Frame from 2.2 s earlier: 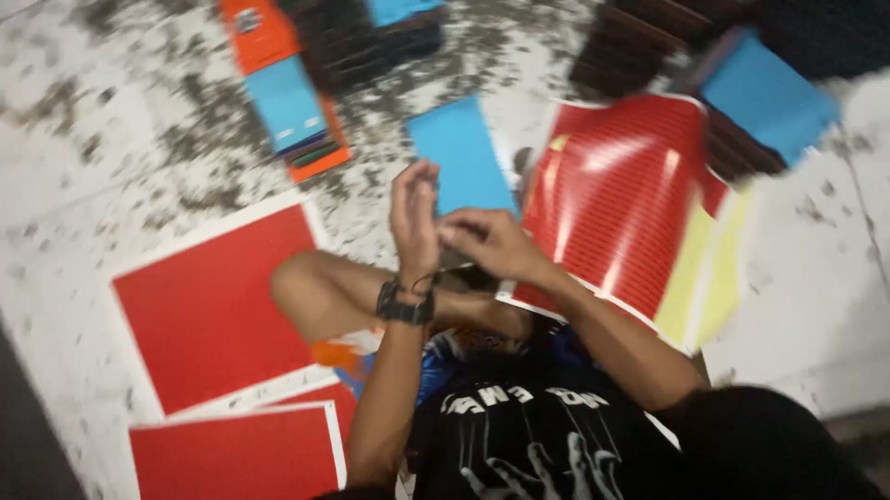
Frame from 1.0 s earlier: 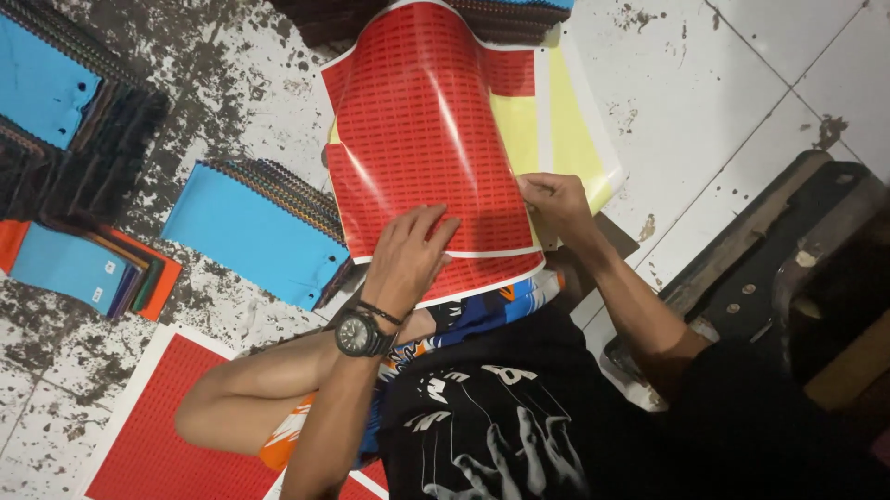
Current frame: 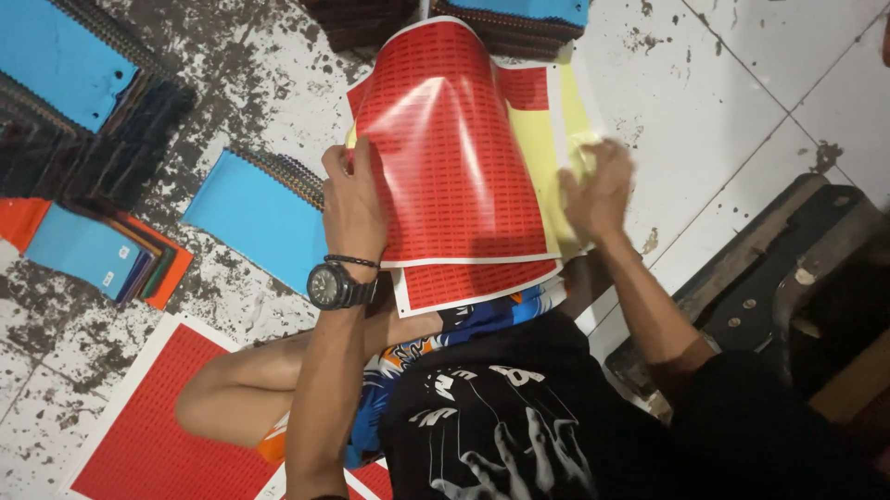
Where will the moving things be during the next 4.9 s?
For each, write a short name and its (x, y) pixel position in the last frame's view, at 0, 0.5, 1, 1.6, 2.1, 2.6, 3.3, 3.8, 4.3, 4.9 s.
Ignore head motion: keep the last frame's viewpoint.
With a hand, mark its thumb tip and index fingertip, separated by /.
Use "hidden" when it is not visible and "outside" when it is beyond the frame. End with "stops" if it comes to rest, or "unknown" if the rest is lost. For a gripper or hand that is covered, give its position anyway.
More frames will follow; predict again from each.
red sticker sheet with notched yellow patch: (452, 153) (453, 148) (453, 149) (463, 148) (515, 148) (468, 180) hidden hidden hidden hidden
half red, half yellow sticker sheet: (577, 132) (589, 165) (589, 165) (519, 274) hidden hidden (477, 148) (472, 145) (470, 150) (474, 159)
left hand: (368, 191)/(363, 142) (454, 279)/(495, 205) (422, 263)/(482, 205) (451, 230)/(471, 222) (466, 258)/(479, 249) (465, 299)/(483, 267) (497, 239)/(515, 206) (502, 257)/(495, 194) (507, 255)/(543, 226) (545, 261)/(542, 228)
right hand: (564, 169)/(583, 150) (606, 168)/(622, 145) (511, 281)/(502, 259) (604, 264)/(579, 254) unknown

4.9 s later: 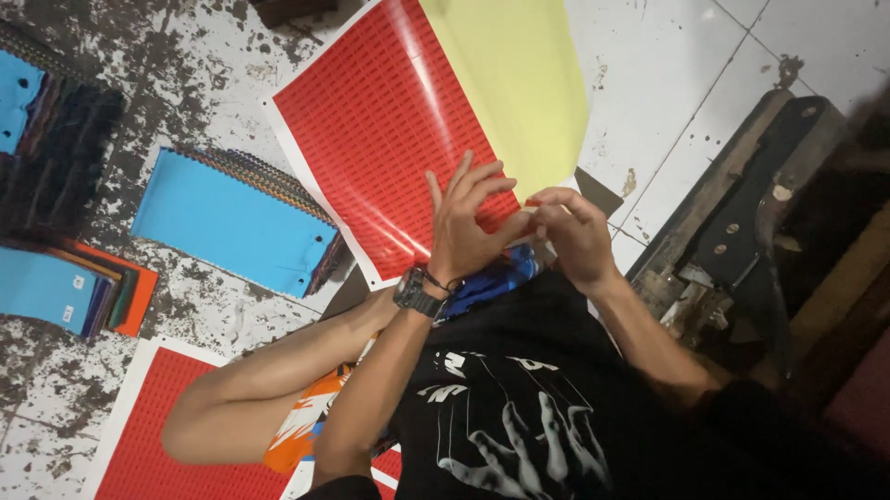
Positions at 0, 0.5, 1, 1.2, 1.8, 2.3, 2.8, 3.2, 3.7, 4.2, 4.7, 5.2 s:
left hand: (525, 219)/(517, 186) (507, 218)/(524, 179) (515, 220)/(508, 158) (526, 211)/(495, 154) (504, 198)/(491, 132) (516, 194)/(473, 127) (500, 181)/(484, 119) (502, 180)/(487, 121) (486, 166)/(474, 117) (491, 173)/(470, 105) (427, 151)/(418, 105) (474, 147)/(432, 96)
right hand: (538, 211)/(535, 204) (504, 217)/(521, 205) (531, 203)/(533, 197) (530, 214)/(524, 197) (503, 204)/(518, 193) (525, 196)/(526, 180) (503, 200)/(513, 186) (519, 187)/(526, 183) (500, 189)/(511, 175) (506, 183)/(517, 182) (507, 194)/(503, 196) (517, 159)/(520, 143)

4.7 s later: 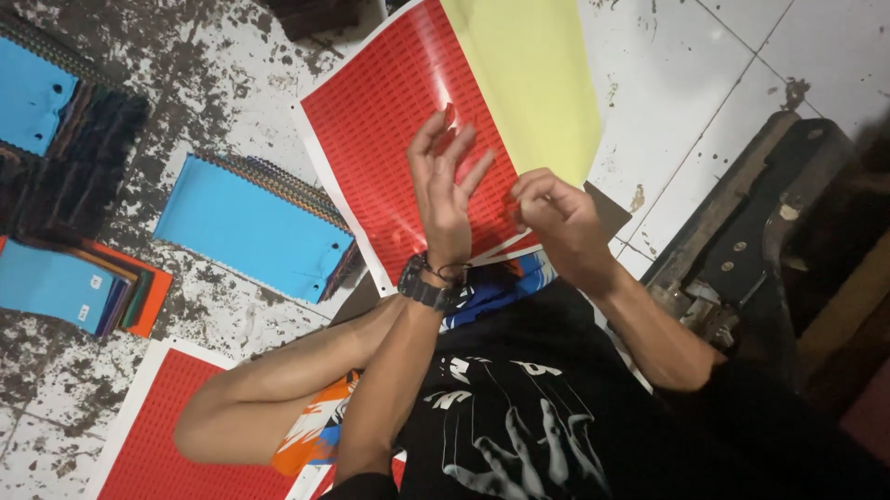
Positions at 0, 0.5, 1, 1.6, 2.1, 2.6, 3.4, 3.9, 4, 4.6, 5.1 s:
blue fabric swatch stack: (254, 226) (254, 226) (254, 226) (254, 226) (254, 226) (254, 226) (254, 226) (254, 226) (254, 226) (271, 236) (265, 237)
small red sticker: hidden hidden hidden (543, 179) hidden hidden (185, 225) (187, 220) (179, 229) hidden hidden
small red sticker: hidden hidden hidden hidden hidden (131, 264) hidden hidden hidden hidden (146, 278)
small red sticker: hidden hidden hidden hidden (429, 208) (216, 337) hidden hidden hidden hidden (189, 316)
small red sticker: hidden hidden hidden hidden (440, 234) (235, 360) hidden hidden hidden hidden (209, 331)
left hand: (448, 161)/(439, 116) (493, 159)/(453, 108) (509, 181)/(489, 96) (509, 162)/(483, 91) (390, 149)/(359, 112) (145, 301)/(209, 258) (200, 287)/(183, 272) (190, 285)/(178, 255) (192, 283)/(176, 251) (200, 269)/(178, 240) (153, 300)/(110, 275)
right hand: (522, 205)/(518, 207) (532, 171)/(536, 156) (509, 200)/(520, 187) (545, 177)/(549, 175) (458, 199)/(475, 163) (252, 234)/(232, 224) (196, 218)/(202, 215) (193, 214)/(199, 212) (195, 213)/(200, 208) (203, 193)/(182, 191) (213, 215)/(223, 214)

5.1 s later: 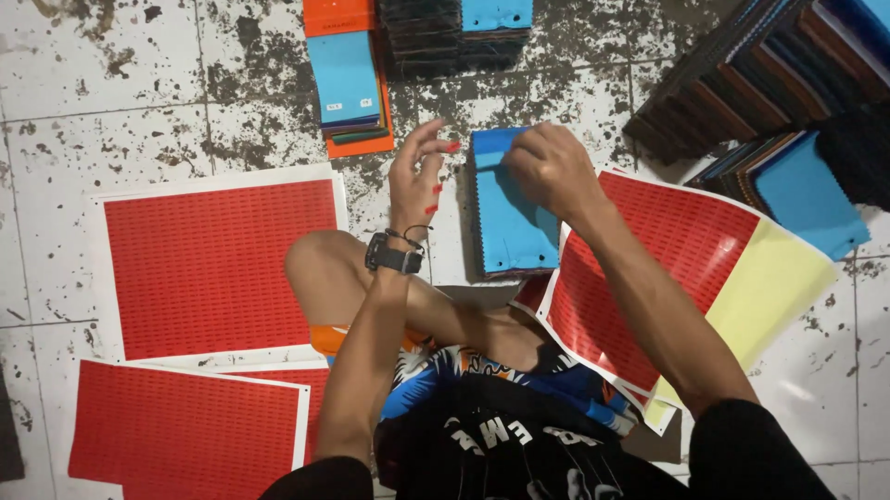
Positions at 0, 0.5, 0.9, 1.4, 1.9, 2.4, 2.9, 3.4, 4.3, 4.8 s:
small red sticker: (453, 146) (483, 154) (483, 145) (486, 142) hidden hidden hidden hidden hidden hidden
small red sticker: hidden hidden hidden hidden hidden (471, 153) (486, 152) (486, 140) (485, 143) hidden
small red sticker: (437, 189) (458, 188) hidden hidden hidden (444, 182) hidden hidden hidden (444, 176)
small red sticker: (431, 210) (450, 207) hidden hidden hidden (435, 203) (450, 206) hidden hidden (437, 195)
left hand: (439, 159)/(442, 122) (462, 155)/(474, 121) (450, 157)/(464, 133) (449, 164)/(479, 147) (457, 164)/(476, 149) (442, 158)/(436, 108) (452, 156)/(449, 108) (450, 166)/(472, 151) (436, 161)/(456, 128) (446, 157)/(452, 110)
right hand: (507, 158)/(512, 164) (494, 162)/(490, 159) (494, 152)/(490, 154) (490, 150)/(491, 151) (498, 142)/(497, 132) (494, 178)/(493, 167) (499, 156)/(496, 158) (496, 143)/(494, 148) (501, 134)/(507, 142) (498, 171)/(493, 165)

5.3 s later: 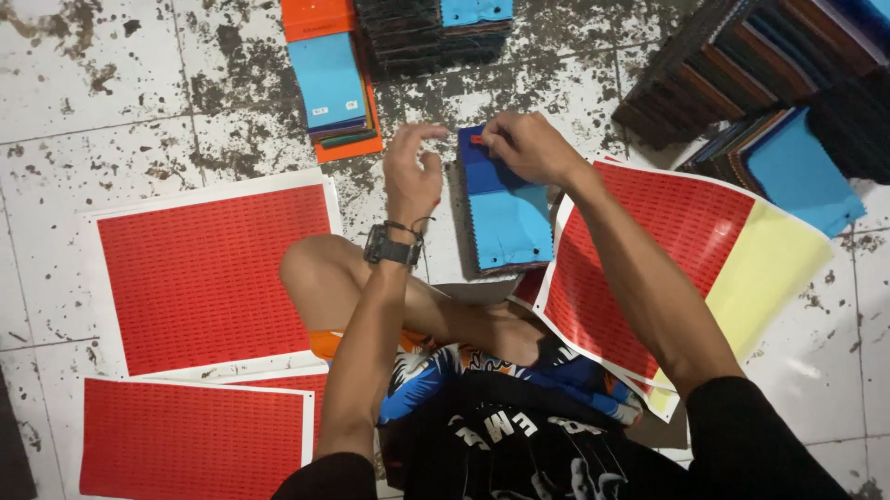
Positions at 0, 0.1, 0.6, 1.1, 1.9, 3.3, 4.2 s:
small red sticker: hidden hidden hidden hidden (469, 187) hidden (479, 172)
left hand: (425, 157)/(445, 132) (426, 160)/(451, 144) (442, 159)/(466, 145) (435, 168)/(452, 138) (469, 115)/(463, 99) (455, 159)/(471, 141) (467, 106)/(469, 95)
right hand: (486, 137)/(485, 145) (483, 137)/(483, 145) (479, 148)/(481, 149) (486, 135)/(491, 138) (483, 170)/(479, 167) (493, 136)/(489, 116) (490, 173)/(483, 168)

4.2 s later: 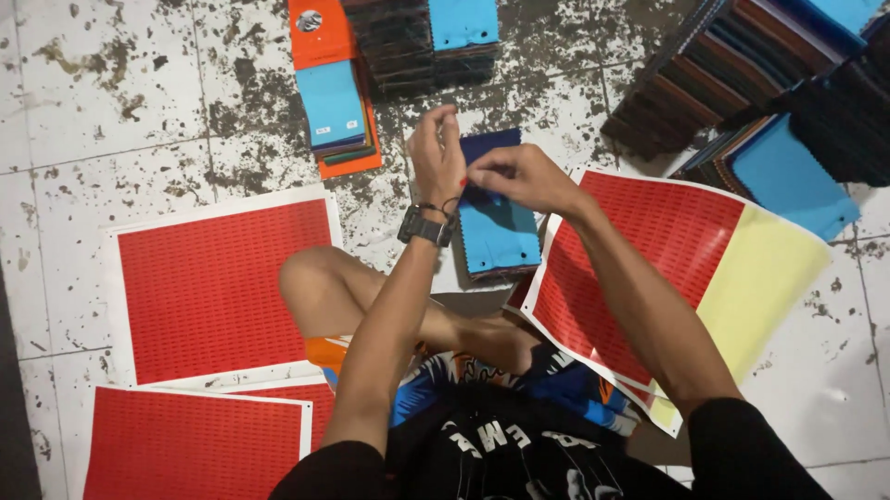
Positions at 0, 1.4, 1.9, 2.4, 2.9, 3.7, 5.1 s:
half red, half yellow sticker sheet: (665, 278) (665, 278) (665, 278) (665, 278) (665, 278) (665, 278) (698, 280)
small red sticker: (464, 181) (465, 150) hidden hidden hidden hidden hidden
left hand: (450, 119)/(453, 110) (438, 170)/(456, 154) (432, 171)/(445, 153) (442, 175)/(463, 167) (436, 173)/(463, 165) (436, 179)/(462, 164) (639, 346)/(682, 332)
right hand: (472, 180)/(467, 176) (478, 148)/(479, 131) (482, 163)/(484, 165) (497, 205)/(480, 169) (496, 217)/(484, 197) (493, 322)/(497, 297) (656, 349)/(671, 346)

